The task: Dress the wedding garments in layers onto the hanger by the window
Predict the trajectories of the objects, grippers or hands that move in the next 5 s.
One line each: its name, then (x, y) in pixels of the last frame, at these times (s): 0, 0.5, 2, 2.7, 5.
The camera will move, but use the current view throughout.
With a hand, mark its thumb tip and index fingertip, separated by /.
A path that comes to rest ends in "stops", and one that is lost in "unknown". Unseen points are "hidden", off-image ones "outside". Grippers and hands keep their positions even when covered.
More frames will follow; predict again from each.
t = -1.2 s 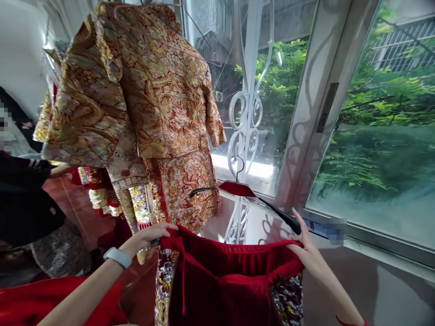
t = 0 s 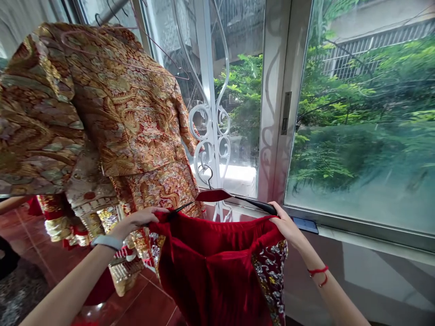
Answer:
red embroidered velvet skirt: (219, 270) (221, 281) (225, 276) (207, 274) (195, 275)
right hand: (272, 219)/(265, 207) (269, 227)/(261, 215) (276, 195)/(269, 172) (241, 204)/(240, 191) (239, 207)/(234, 203)

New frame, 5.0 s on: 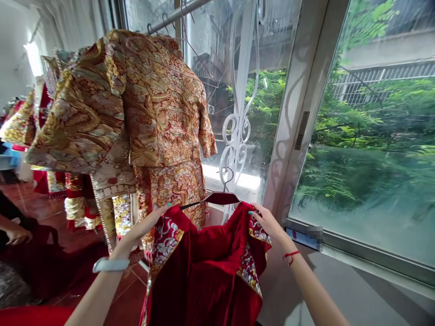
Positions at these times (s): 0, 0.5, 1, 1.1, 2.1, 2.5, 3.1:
red embroidered velvet skirt: (204, 270) (206, 268) (213, 259) (211, 261) (215, 274) (217, 271) (215, 263)
right hand: (251, 211)/(245, 207) (244, 237)/(255, 223) (285, 206)/(276, 201) (283, 200)/(274, 195) (249, 233)/(232, 211) (244, 217)/(243, 199) (223, 261)/(220, 260)

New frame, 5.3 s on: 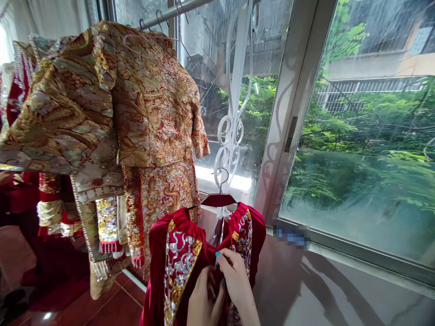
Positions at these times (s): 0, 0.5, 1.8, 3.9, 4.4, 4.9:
red embroidered velvet skirt: (203, 267) (205, 262) (208, 250) (208, 264) (206, 270) (208, 271)
left hand: (215, 284)/(213, 273) (213, 262)/(219, 258) (198, 201)/(194, 204) (172, 223)/(166, 214) (167, 221)/(166, 212) (168, 235)/(163, 225)
right hand: (217, 254)/(220, 270) (210, 234)/(216, 246) unknown

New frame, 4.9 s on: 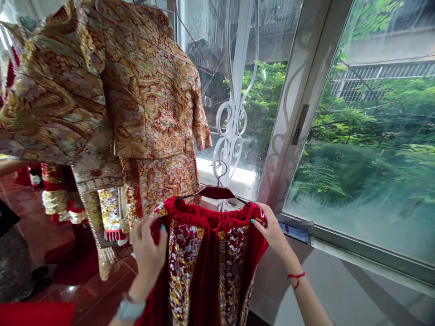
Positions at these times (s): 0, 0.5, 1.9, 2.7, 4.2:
red embroidered velvet skirt: (204, 264) (206, 257) (203, 261) (203, 273) (193, 276)
left hand: (165, 228)/(161, 217) (202, 257)/(205, 253) (210, 255)/(215, 253) unknown
right hand: (255, 219)/(253, 206) (213, 244)/(210, 240) (211, 237)/(213, 250) (213, 277)/(208, 277) (208, 265)/(198, 267)

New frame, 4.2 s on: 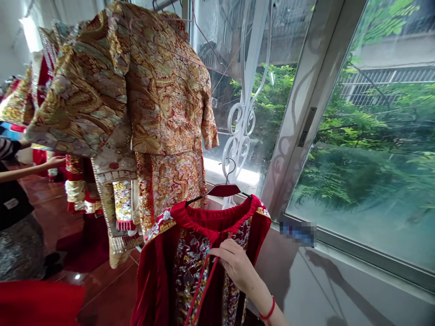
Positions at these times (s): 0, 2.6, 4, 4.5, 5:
red embroidered velvet skirt: (200, 263) (210, 260) (212, 257) (210, 259) (214, 248)
right hand: (215, 254)/(205, 255) (216, 246)/(208, 248) (226, 255)/(216, 253) (247, 227)/(243, 227) (244, 226)/(239, 222)

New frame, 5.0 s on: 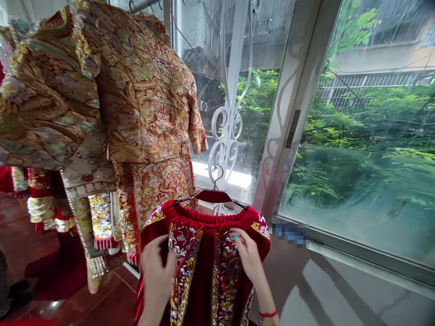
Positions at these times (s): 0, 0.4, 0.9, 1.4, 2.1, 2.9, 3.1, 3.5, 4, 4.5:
red embroidered velvet skirt: (204, 263) (204, 256) (204, 265) (198, 270) (199, 271) (200, 274) (199, 276) (198, 273) stops
right hand: (235, 235)/(231, 231) (209, 234)/(211, 237) (224, 237)/(230, 238) (231, 250)/(224, 254) (207, 237)/(206, 246) (232, 230)/(226, 235) (228, 232)/(225, 237) (231, 231)/(232, 240) (236, 228)/(238, 243) (241, 227)/(239, 234)

